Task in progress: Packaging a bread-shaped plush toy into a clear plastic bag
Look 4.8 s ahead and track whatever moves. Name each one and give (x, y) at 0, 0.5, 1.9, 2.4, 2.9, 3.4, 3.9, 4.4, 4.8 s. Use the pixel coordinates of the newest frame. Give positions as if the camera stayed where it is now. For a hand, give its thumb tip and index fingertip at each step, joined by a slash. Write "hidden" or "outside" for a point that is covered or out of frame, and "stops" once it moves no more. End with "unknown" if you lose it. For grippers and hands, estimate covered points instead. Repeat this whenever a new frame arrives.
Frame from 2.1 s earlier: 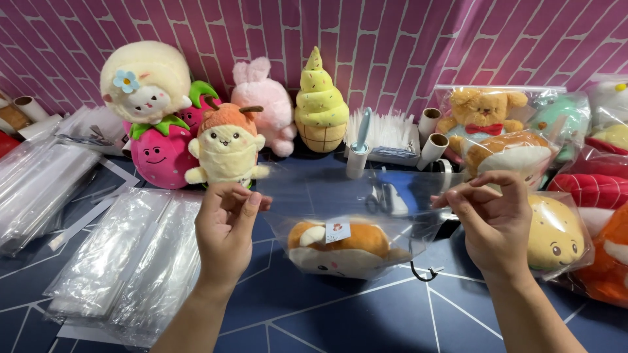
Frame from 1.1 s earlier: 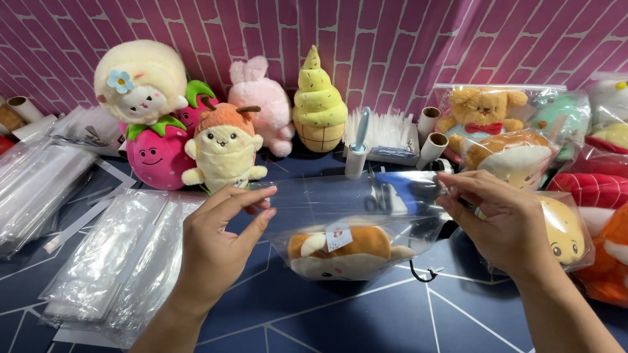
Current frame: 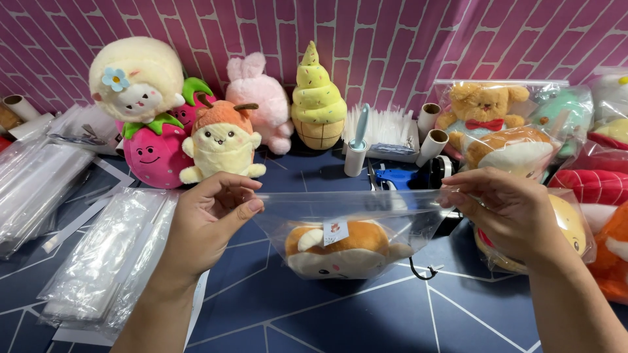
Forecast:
left hand: (260, 203)/(259, 187) (261, 199)/(250, 174) (249, 203)/(256, 197) (250, 192)/(256, 187) (248, 191)/(260, 186) (244, 182)/(252, 173) (241, 193)/(256, 189) (261, 216)/(263, 211) (261, 204)/(266, 201)
right hand: (452, 200)/(446, 184) (465, 184)/(469, 162) (442, 201)/(441, 187) (453, 199)/(447, 199) (461, 186)/(446, 186) (461, 190)/(452, 187) (435, 214)/(428, 190) (435, 214)/(427, 195) (437, 213)/(431, 212)

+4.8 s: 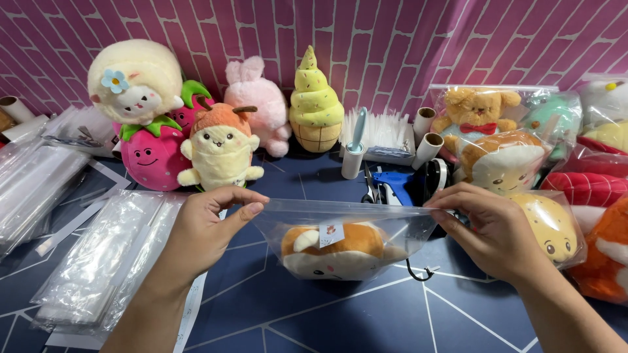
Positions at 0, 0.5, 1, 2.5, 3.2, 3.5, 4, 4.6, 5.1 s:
bread plush toy in clear plastic bag: (334, 249) (335, 249) (336, 250) (338, 253) (340, 253) (342, 253) (344, 256) stops
left hand: (260, 204)/(265, 202) (253, 199)/(260, 188) (246, 203)/(270, 202) (263, 214)/(274, 213) (270, 220)/(280, 221) (263, 220)/(269, 216) (278, 241)/(282, 226) (279, 235)/(285, 230) (279, 236)/(287, 227)
right hand: (434, 213)/(428, 212) (447, 197)/(434, 197) (447, 199)/(423, 195) (427, 220)/(414, 207) (431, 217)/(417, 197) (438, 213)/(428, 206) (422, 238)/(410, 216) (439, 216)/(427, 217) (450, 219)/(440, 217)

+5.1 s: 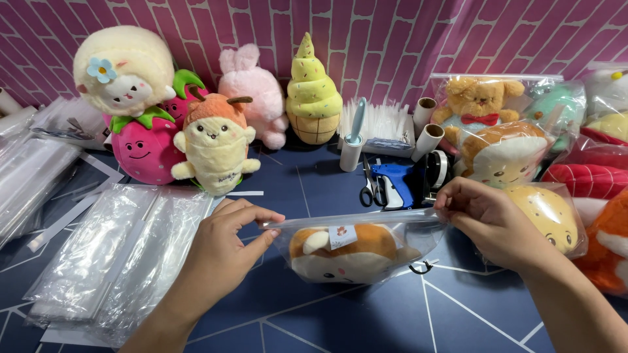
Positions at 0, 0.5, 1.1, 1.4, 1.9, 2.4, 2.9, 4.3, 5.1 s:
bread plush toy in clear plastic bag: (343, 252) (340, 254) (338, 204) (336, 225) (336, 226) (336, 231) (336, 238) (332, 222) (324, 214)
left hand: (275, 232)/(283, 222) (273, 229)/(282, 221) (270, 196)/(277, 190) (273, 247)/(276, 237) (275, 252)/(280, 239) (283, 263)/(285, 260) (280, 272)/(280, 279) (283, 270)/(281, 280) (293, 267)/(273, 269)
right hand: (450, 213)/(440, 210) (421, 236)/(418, 223) (418, 193)/(412, 188) (423, 236)/(412, 233) (405, 254)/(397, 236) (404, 260)/(400, 257) (405, 265)/(404, 270) (395, 257)/(403, 263) (446, 198)/(451, 203)

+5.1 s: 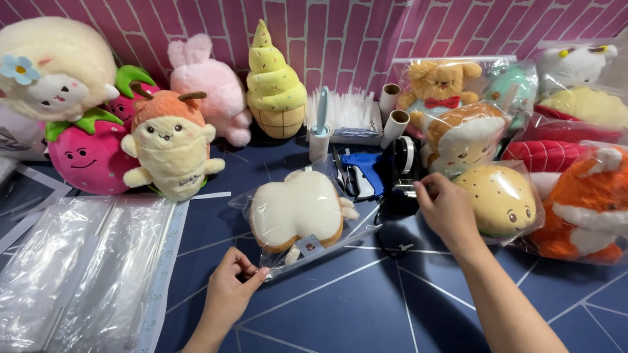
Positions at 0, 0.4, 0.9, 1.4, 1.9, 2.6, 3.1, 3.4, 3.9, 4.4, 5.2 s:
piece of clear tape: hidden hidden hidden (418, 199) (413, 215) (360, 250) (357, 241) (357, 238) (355, 238) hidden hidden
right hand: (416, 185)/(421, 189) (417, 181)/(421, 195) (417, 181)/(419, 191) (419, 202)/(422, 212) (414, 214)/(417, 220) (361, 256)/(362, 257) (360, 247)/(360, 245) (358, 239)/(365, 233) (355, 240)/(359, 235) (349, 234)/(361, 238) (345, 232)/(368, 239)

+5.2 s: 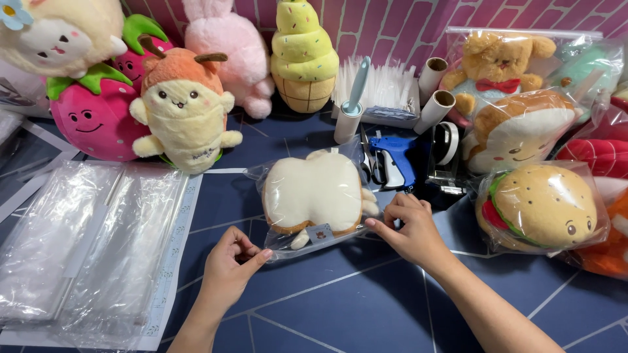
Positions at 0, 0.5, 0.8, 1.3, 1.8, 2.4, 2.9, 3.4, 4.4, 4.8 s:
bread plush toy in clear plastic bag: (312, 196) (312, 193) (312, 194) (311, 194) (311, 193) (315, 195) (315, 197) (315, 197) (315, 195) (337, 246)
piece of clear tape: hidden hidden hidden (456, 192) (442, 204) (326, 254) (302, 253) (297, 251) hidden hidden
left hand: (270, 251)/(249, 253) (271, 251)/(250, 254) (271, 252)/(251, 254) (271, 251)/(251, 254) (270, 251)/(250, 254) (280, 261)/(262, 260) (277, 263)/(261, 262) (279, 265)/(264, 262) (276, 230)/(284, 200) (349, 256)/(350, 222)
right hand: (368, 223)/(392, 233) (463, 179)/(470, 167) (455, 181)/(464, 166) (461, 192)/(478, 187) (444, 204)/(464, 212) (332, 258)/(351, 257) (306, 258)/(308, 259) (305, 252)/(310, 244) (374, 225)/(377, 199) (356, 311)/(376, 230)

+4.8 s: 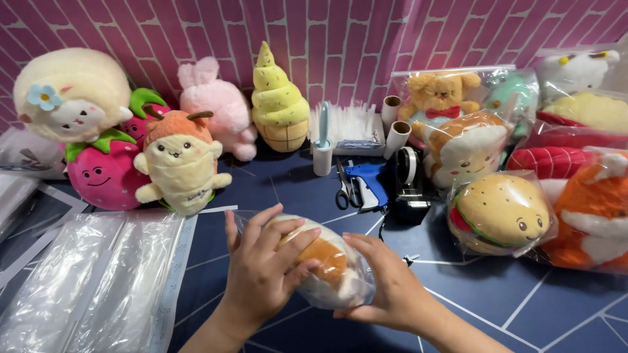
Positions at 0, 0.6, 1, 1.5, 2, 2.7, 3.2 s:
bread plush toy in clear plastic bag: (316, 261) (509, 168) (518, 127) (587, 168) (572, 264) (572, 268) (576, 277)
left hand: (317, 261)/(318, 233) (255, 251)/(237, 226) (262, 254)/(247, 231) (275, 260)/(269, 244) (513, 337)/(515, 279) (530, 342)/(536, 302) (404, 286)/(405, 262)
right hand: (336, 319)/(345, 241) (547, 204)/(569, 176) (567, 141)/(603, 103) outside (626, 294)/outside (626, 301)/outside (627, 326)/outside

